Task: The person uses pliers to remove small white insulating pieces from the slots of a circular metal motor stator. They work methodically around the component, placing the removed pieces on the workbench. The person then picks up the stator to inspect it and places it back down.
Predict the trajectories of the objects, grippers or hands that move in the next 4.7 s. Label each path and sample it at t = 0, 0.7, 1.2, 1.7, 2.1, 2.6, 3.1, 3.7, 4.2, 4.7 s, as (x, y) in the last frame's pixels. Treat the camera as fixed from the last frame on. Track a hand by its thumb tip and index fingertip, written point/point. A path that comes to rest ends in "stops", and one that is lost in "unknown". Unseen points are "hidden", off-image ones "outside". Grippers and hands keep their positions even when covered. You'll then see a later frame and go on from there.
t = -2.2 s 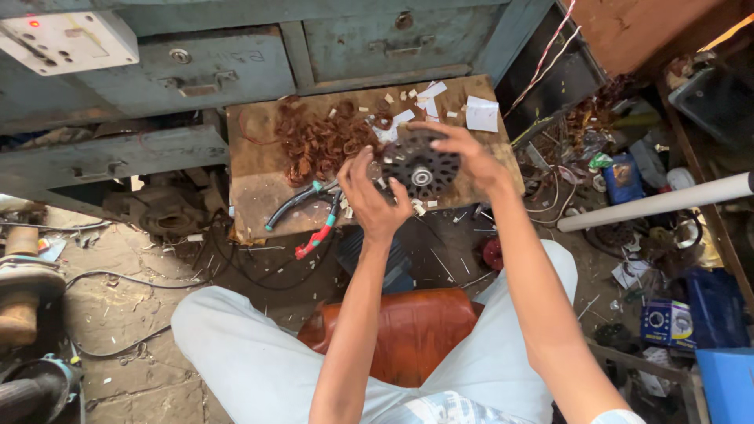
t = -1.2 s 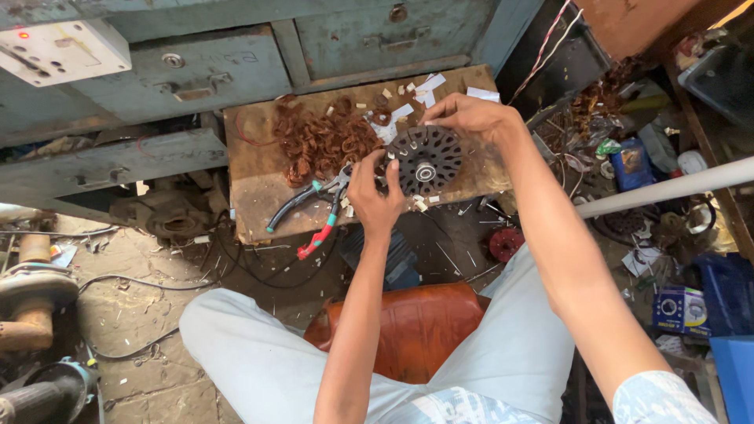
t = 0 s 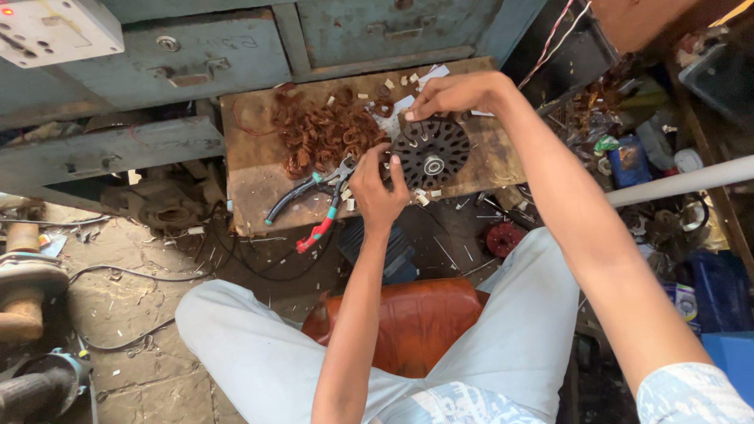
left hand: (393, 157)/(387, 146) (393, 156)/(386, 147) (402, 148)/(389, 151) (402, 145)/(391, 147) (410, 144)/(391, 149) (411, 141)/(392, 146) (406, 144)/(394, 147) (403, 149)/(389, 150) (401, 149)/(390, 155) (392, 154)/(384, 145)
right hand: (410, 119)/(412, 119) (402, 126)/(410, 129) (399, 122)/(407, 124) (400, 122)/(407, 122) (401, 116)/(407, 121) (403, 117)/(398, 123) (404, 120)/(404, 128) (410, 115)/(409, 121) (418, 133)/(403, 134) (409, 107)/(403, 98)

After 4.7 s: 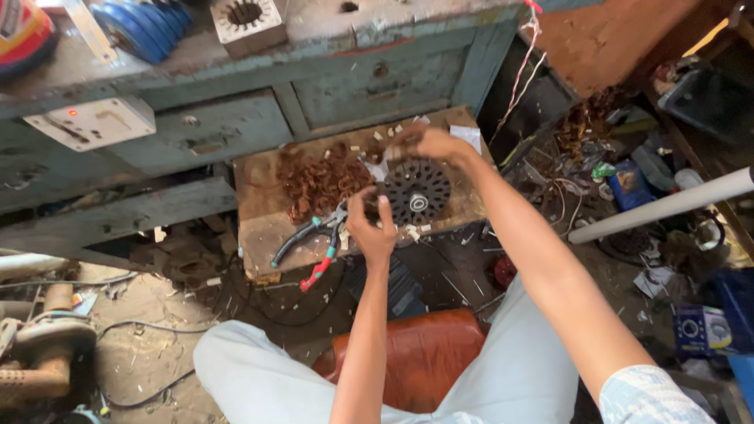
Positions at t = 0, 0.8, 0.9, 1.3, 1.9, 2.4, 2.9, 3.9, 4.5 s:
round slotted metal motor stator with shaft: (416, 192) (471, 208) (447, 214) (408, 277) (429, 294) (423, 288) (440, 305) (436, 282) (442, 286)
left hand: (381, 197)/(374, 191) (409, 228)/(408, 193) (413, 231)/(404, 208) (390, 283)/(389, 264) (393, 293)/(396, 271) (394, 286)/(398, 280) (420, 292)/(430, 275) (445, 325)/(415, 311) (448, 322)/(434, 281)
right hand: (399, 156)/(393, 149) (474, 175)/(462, 177) (462, 179)/(449, 181) (430, 249)/(416, 215) (416, 297)/(435, 270) (415, 310)/(425, 276) (413, 322)/(420, 293) (480, 273)/(454, 266) (479, 285)/(451, 275)

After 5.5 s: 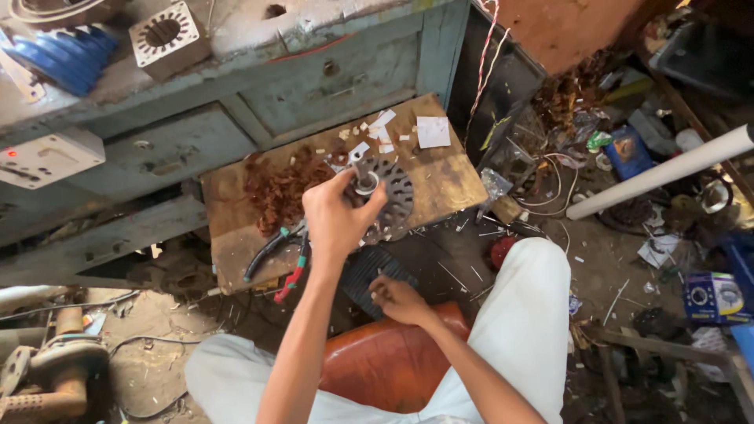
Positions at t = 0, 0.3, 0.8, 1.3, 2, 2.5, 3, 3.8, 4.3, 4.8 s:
bunch of scrap copper wire coils: (283, 188) (283, 188) (290, 185) (286, 166) stops
left hand: (382, 183)/(363, 176) (389, 172)/(371, 167) (331, 207)/(279, 166) (312, 182)/(286, 155) (339, 290)/(332, 275) (374, 320)/(364, 312) (374, 317)/(371, 311) stops
right hand: (372, 293)/(372, 287) (373, 301)/(373, 291) (367, 309)/(366, 296) (368, 305)/(367, 293) (371, 309)/(367, 299) (373, 303)/(373, 295) (374, 301)/(372, 293) stops

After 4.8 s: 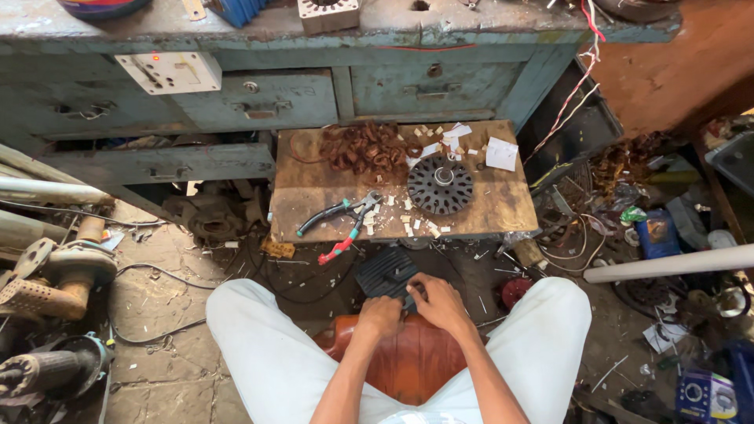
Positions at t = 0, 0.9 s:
right hand: (410, 289)/(411, 285) (426, 274)/(424, 268)

